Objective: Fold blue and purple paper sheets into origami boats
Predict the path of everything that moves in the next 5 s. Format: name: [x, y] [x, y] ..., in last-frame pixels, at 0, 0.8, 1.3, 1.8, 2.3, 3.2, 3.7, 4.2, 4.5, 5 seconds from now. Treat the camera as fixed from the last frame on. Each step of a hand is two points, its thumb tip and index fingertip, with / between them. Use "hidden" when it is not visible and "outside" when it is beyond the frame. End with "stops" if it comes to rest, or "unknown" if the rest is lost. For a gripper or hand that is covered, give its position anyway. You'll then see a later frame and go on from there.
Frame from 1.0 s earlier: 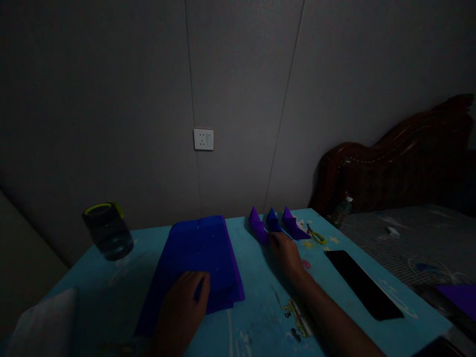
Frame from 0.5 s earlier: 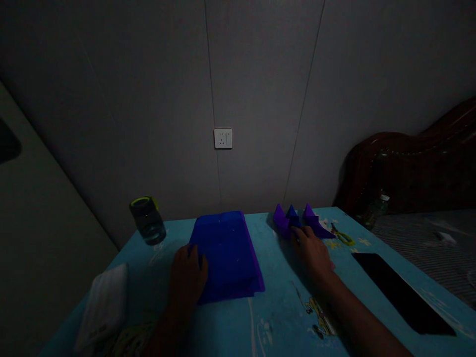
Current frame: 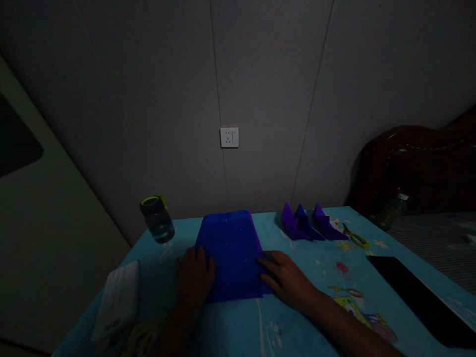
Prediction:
blue paper sheet: [231, 256] [230, 266] [248, 263] [259, 269] [264, 272] [266, 262] [257, 270] [250, 273] [251, 268] [251, 272]
left hand: [209, 257]/[202, 246] [203, 241]/[200, 236] [219, 248]/[215, 237] [228, 253]/[225, 241] [220, 246]/[231, 246] [234, 267]/[243, 251] [243, 270]/[247, 256] [238, 277]/[247, 268] [252, 293]/[254, 276] [239, 275]/[241, 254]
right hand: [263, 275]/[256, 259] [267, 287]/[259, 271] [279, 252]/[278, 232] [283, 249]/[281, 241] [292, 245]/[291, 254] [282, 251]/[276, 239] [281, 265]/[264, 249] [263, 307]/[254, 268] [262, 289]/[254, 271] [263, 265]/[258, 252]

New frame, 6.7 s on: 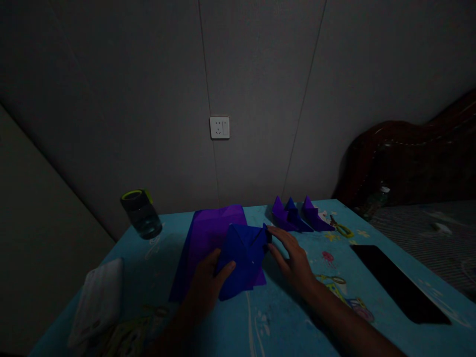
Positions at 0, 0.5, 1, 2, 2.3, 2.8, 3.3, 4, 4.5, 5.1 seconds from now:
blue paper sheet: [241, 257] [243, 255] [243, 255] [247, 242] [244, 245] [243, 240] [250, 236] [247, 234] [250, 237] [245, 232]
left hand: [234, 260]/[233, 256] [231, 257]/[230, 254] [226, 254]/[224, 244] [220, 248]/[221, 246] [213, 245]/[212, 238] [217, 247]/[215, 237] [225, 257]/[224, 239] [213, 254]/[222, 246] [218, 258]/[226, 246] [218, 252]/[219, 241]
right hand: [271, 247]/[268, 230] [272, 247]/[267, 234] [269, 245]/[263, 244] [278, 237]/[280, 226] [272, 246]/[274, 246] [275, 248]/[270, 236] [285, 235]/[280, 223] [280, 238]/[279, 233] [282, 236]/[285, 238] [273, 244]/[270, 233]

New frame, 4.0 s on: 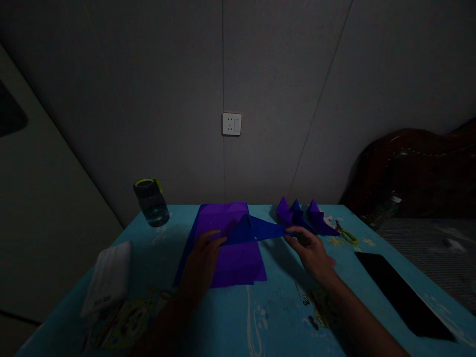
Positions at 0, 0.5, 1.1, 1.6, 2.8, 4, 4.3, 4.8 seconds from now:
blue paper sheet: [252, 230] [255, 233] [250, 228] [251, 232] [244, 236] [245, 240] stops
left hand: [218, 246]/[227, 239] [223, 250]/[230, 240] [223, 244]/[224, 234] [227, 249]/[228, 234] [245, 267]/[253, 246] [242, 263]/[240, 237] [242, 266]/[240, 238] [243, 268]/[239, 239]
right hand: [284, 236]/[283, 232] [286, 235]/[289, 238] [277, 242]/[274, 231] [281, 241]/[281, 226] [259, 250]/[252, 246] [264, 248]/[257, 247] [262, 252]/[256, 238] [266, 253]/[265, 226]

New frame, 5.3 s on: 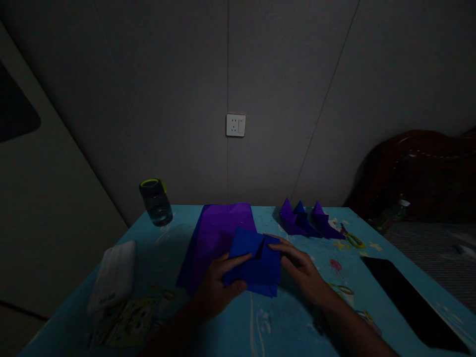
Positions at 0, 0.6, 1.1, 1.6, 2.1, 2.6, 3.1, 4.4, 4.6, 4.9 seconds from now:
left hand: [246, 283]/[248, 256] [240, 269]/[249, 263] [239, 260]/[242, 246] [241, 265]/[243, 246] [236, 259]/[236, 256] [236, 258]/[235, 263] [234, 254]/[232, 240] [235, 266]/[243, 268] [236, 268]/[244, 267] [234, 264]/[242, 262]
right hand: [280, 258]/[267, 246] [281, 262]/[272, 259] [275, 252]/[274, 243] [275, 250]/[268, 248] [277, 252]/[272, 247] [276, 250]/[274, 249] [273, 249]/[271, 235] [274, 259]/[272, 245] [275, 260]/[273, 240] [278, 259]/[278, 255]

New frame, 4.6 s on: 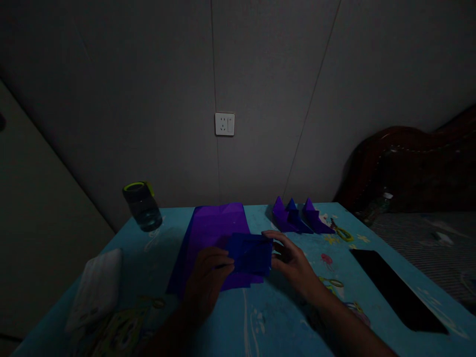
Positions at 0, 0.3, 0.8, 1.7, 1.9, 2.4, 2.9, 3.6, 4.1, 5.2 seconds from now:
blue paper sheet: [249, 255] [251, 255] [252, 249] [247, 264] [248, 259] [248, 259] [247, 257] [245, 262] [249, 280] [238, 262]
left hand: [227, 270]/[235, 270] [226, 266]/[233, 264] [230, 265]/[232, 261] [245, 285]/[248, 258] [244, 279]/[243, 248] [239, 276]/[239, 244] unknown
right hand: [266, 260]/[265, 239] [269, 258]/[270, 254] [271, 258]/[270, 257] [259, 259]/[263, 240] [261, 266]/[258, 237] [254, 270]/[248, 255] [267, 260]/[258, 254] [250, 270]/[256, 246] [250, 279]/[250, 276] [274, 251]/[273, 252]

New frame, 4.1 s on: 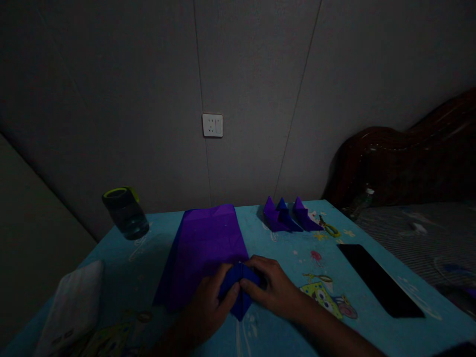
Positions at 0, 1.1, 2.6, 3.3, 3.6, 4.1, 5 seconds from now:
blue paper sheet: [240, 284] [228, 266] [220, 272] [208, 266] [214, 262] [243, 297] [241, 305]
right hand: [241, 283]/[241, 279] [264, 252]/[263, 253] [236, 280]/[237, 306] [233, 288]/[228, 328] [245, 263]/[237, 266] [255, 256]/[240, 282] [260, 247]/[244, 257]

